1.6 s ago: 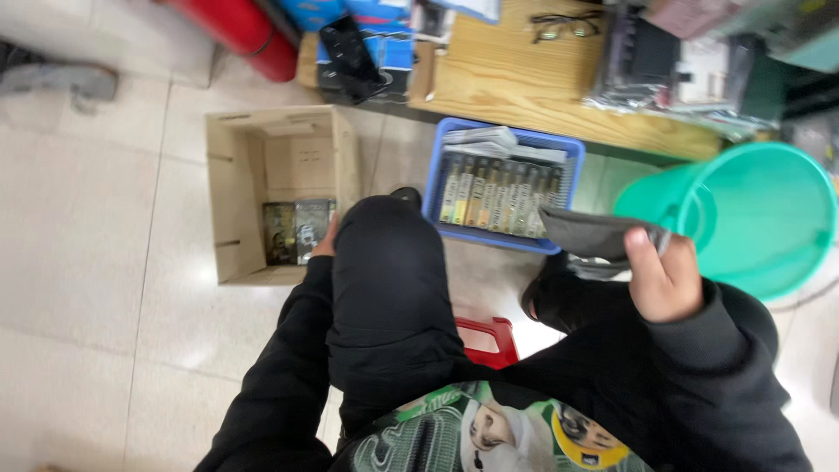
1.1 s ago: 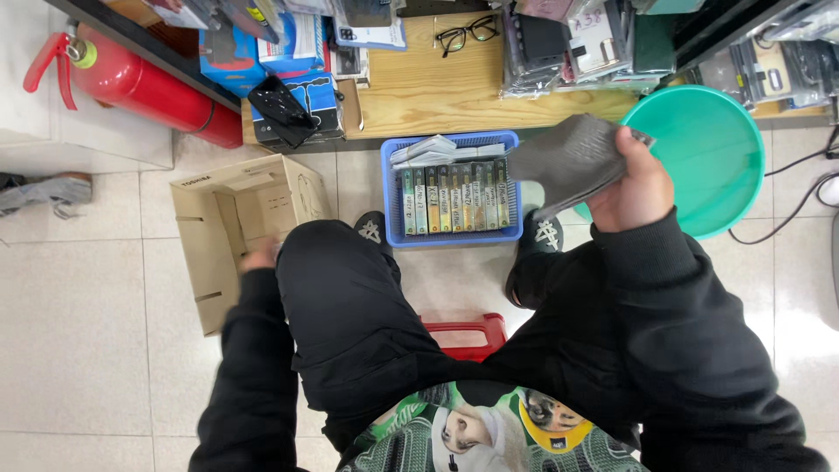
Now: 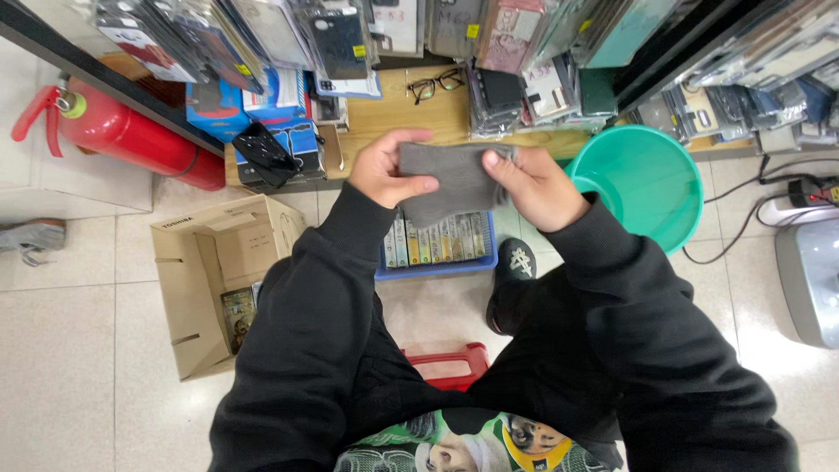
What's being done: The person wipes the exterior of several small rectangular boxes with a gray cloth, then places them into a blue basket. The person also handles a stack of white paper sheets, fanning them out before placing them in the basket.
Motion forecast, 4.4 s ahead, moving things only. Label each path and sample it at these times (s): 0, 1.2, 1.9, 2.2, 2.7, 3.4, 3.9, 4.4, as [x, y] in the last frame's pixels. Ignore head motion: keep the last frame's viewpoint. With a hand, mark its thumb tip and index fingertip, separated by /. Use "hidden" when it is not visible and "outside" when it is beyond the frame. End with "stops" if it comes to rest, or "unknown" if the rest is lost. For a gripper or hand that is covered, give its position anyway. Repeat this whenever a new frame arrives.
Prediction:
gray cloth: [448, 181] [490, 140] [475, 144] [495, 138] [553, 136] [471, 114] [461, 172] [481, 163]
shiny King Kong screen protector box: [389, 245] [389, 245] [391, 227] [393, 221] [438, 166] [409, 105] [388, 97] [458, 211]
left hand: [437, 187]/[424, 133] [410, 225]/[388, 219] [403, 239]/[389, 247] [403, 234]/[383, 235] [427, 196]/[423, 189] [416, 175]/[395, 99] [391, 179]/[383, 117] [410, 183]/[450, 191]
right hand: [487, 149]/[475, 169] [513, 110]/[501, 111] [505, 111]/[486, 119] [523, 99]/[519, 119] [592, 95]/[587, 112] [475, 72]/[477, 100] [457, 134]/[442, 153] [470, 133]/[454, 155]

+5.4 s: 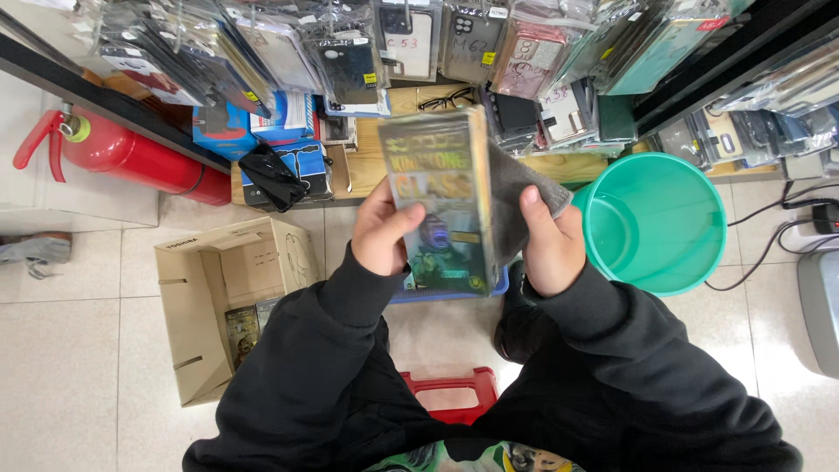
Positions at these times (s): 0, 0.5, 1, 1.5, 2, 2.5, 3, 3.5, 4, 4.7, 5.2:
gray cloth: [516, 194] [493, 203] [485, 212] [478, 233] [424, 267] [484, 195] [482, 211] [460, 240] [531, 195] [451, 256] [548, 210]
shiny King Kong screen protector box: [442, 203] [380, 228] [407, 194] [441, 218] [404, 202] [472, 276] [455, 246] [455, 245] [479, 272] [447, 239] [475, 240]
left hand: [426, 210]/[426, 174] [348, 202]/[433, 163] [403, 189]/[391, 162] [455, 248]/[416, 197] [344, 177]/[400, 162] [450, 238]/[477, 206] [419, 220]/[433, 186] [444, 199]/[468, 188] [453, 246]/[488, 211] [418, 204]/[443, 186] [464, 285]/[465, 200]
right hand: [532, 182]/[513, 182] [531, 184]/[508, 189] [498, 198]/[482, 198] [468, 214]/[457, 210] [408, 352]/[383, 303] [475, 254]/[469, 186] [497, 286]/[481, 220] [429, 331]/[422, 257] [556, 179]/[518, 150] [433, 322]/[422, 258] [602, 207]/[544, 159]

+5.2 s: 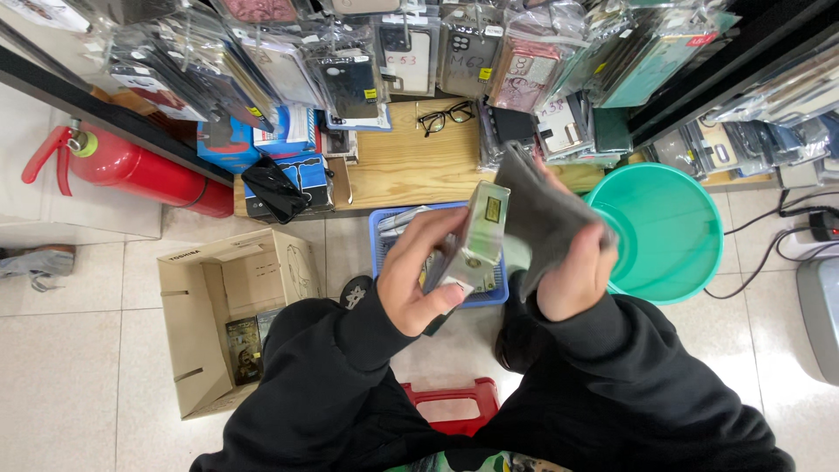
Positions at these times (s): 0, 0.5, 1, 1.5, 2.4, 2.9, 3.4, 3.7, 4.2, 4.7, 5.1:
gray cloth: [543, 220] [519, 264] [533, 229] [509, 267] [516, 254] [476, 269] [512, 244] [462, 304] [517, 242] [467, 286] [477, 262]
shiny King Kong screen protector box: [472, 249] [468, 272] [481, 267] [463, 271] [422, 240] [430, 262] [419, 242] [395, 230] [459, 272] [358, 208] [418, 245]
left hand: [462, 294]/[462, 210] [480, 318]/[479, 242] [475, 319]/[480, 234] [481, 303]/[473, 235] [391, 209]/[412, 189] [419, 238]/[415, 194] [400, 217]/[403, 187] [377, 210]/[384, 178] [443, 256]/[435, 208] [340, 181]/[333, 158] [423, 230]/[389, 175]
right hand: [594, 217]/[538, 171] [564, 359]/[498, 274] [583, 247]/[510, 204] [572, 339]/[493, 268] [572, 303]/[504, 232] [509, 337]/[464, 262] [558, 245]/[485, 189] [498, 347]/[447, 274] [551, 269]/[505, 197] [506, 311]/[451, 254] [493, 297]/[463, 233]

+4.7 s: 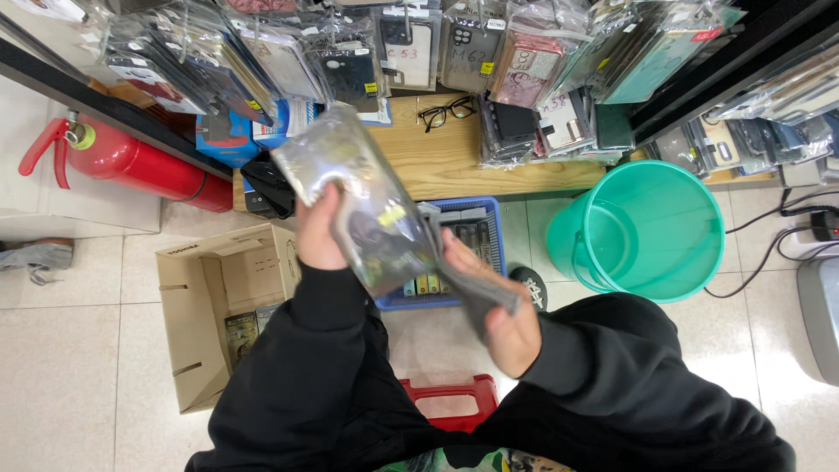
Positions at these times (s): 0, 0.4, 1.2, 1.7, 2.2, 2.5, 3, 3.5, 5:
gray cloth: [465, 282] [476, 258] [519, 230] [507, 249] [418, 302] [425, 285] [484, 204] [411, 297] [425, 292]
shiny King Kong screen protector box: [357, 203] [416, 240] [460, 259] [456, 256] [405, 237] [406, 233] [464, 296] [396, 230] [400, 233]
left hand: [339, 175]/[331, 152] [422, 225]/[388, 169] [459, 242]/[429, 193] [437, 221]/[421, 186] [359, 211]/[416, 196] [356, 221]/[416, 196] [453, 254]/[476, 215] [346, 202]/[403, 184] [348, 211]/[410, 195]
right hand: [505, 308]/[449, 250] [491, 293]/[462, 229] [550, 227]/[509, 172] [531, 271]/[490, 193] [426, 400]/[392, 330] [415, 360]/[392, 305] [507, 227]/[487, 167] [415, 390]/[376, 336] [415, 372]/[387, 308]

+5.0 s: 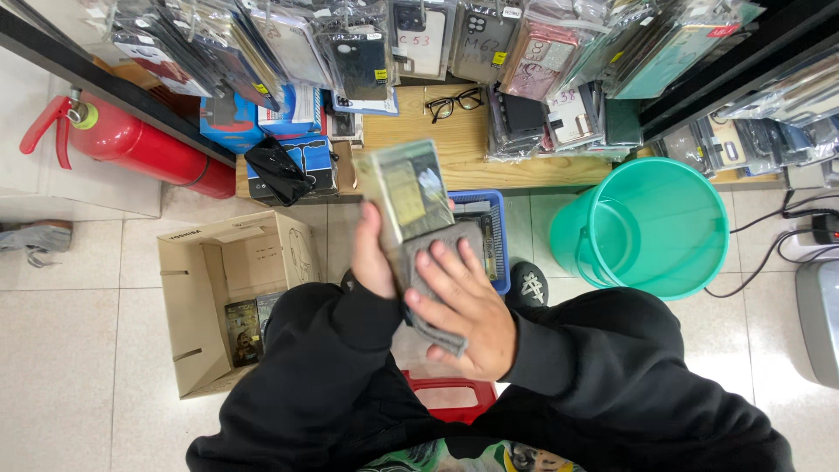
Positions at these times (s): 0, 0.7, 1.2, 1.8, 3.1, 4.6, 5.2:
gray cloth: [439, 282] [506, 222] [531, 249] [523, 237] [492, 276] [503, 246] [462, 284]
shiny King Kong screen protector box: [413, 223] [472, 287] [487, 298] [478, 293] [449, 278] [455, 294] [379, 213]
left hand: [361, 199]/[424, 185] [473, 257]/[488, 206] [497, 304]/[507, 233] [489, 280]/[496, 231] [426, 243]/[432, 160] [454, 229]/[452, 188] [337, 173]/[320, 154]
right hand: [427, 361]/[401, 297] [517, 251]/[507, 181] [577, 286]/[506, 235] [554, 260]/[494, 216] [513, 334]/[480, 273] [526, 286]/[497, 225] [483, 329]/[451, 269]

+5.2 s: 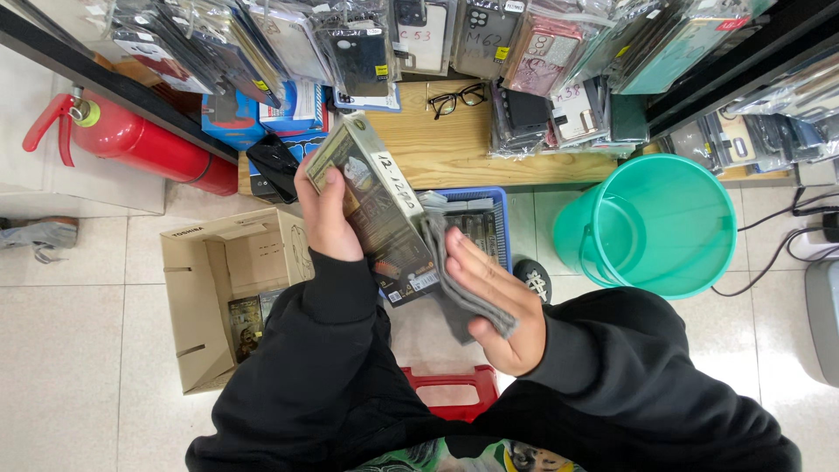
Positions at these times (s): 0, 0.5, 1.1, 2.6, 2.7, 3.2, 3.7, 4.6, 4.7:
gray cloth: [456, 282] [500, 236] [532, 236] [543, 204] [509, 235] [515, 222] [472, 241] [519, 205] [516, 214]
shiny King Kong screen protector box: [375, 210] [452, 266] [456, 267] [425, 204] [405, 193] [405, 196] [361, 167] [426, 211] [423, 207]
left hand: [331, 169]/[316, 151] [437, 219]/[413, 176] [457, 222]/[422, 169] [437, 245]/[433, 234] [428, 213]/[439, 207] [433, 212]/[385, 160] [378, 174]/[406, 172] [417, 216]/[450, 203] [413, 208]/[444, 201]
right hand: [477, 327]/[445, 266] [498, 270]/[492, 211] [565, 219]/[525, 178] [557, 216]/[555, 162] [524, 234]/[518, 187] [526, 178]/[482, 150] [494, 201]/[459, 202] [522, 278]/[513, 200] [515, 280]/[512, 198]

